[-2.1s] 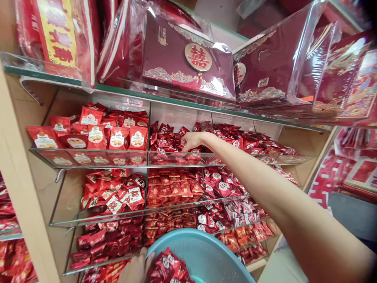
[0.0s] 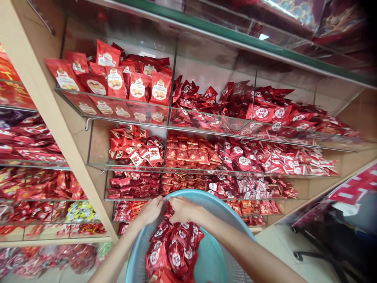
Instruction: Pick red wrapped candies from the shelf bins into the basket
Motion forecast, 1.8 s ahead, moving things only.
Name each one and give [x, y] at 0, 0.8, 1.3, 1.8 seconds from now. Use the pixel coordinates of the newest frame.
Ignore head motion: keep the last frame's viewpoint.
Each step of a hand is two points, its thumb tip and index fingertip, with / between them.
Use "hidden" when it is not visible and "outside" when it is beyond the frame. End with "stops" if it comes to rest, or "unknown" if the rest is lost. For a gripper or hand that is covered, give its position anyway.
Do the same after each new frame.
right hand: [172, 223]/[170, 208] [177, 247]/[176, 230] [169, 239]/[171, 222] [156, 230]/[164, 215]

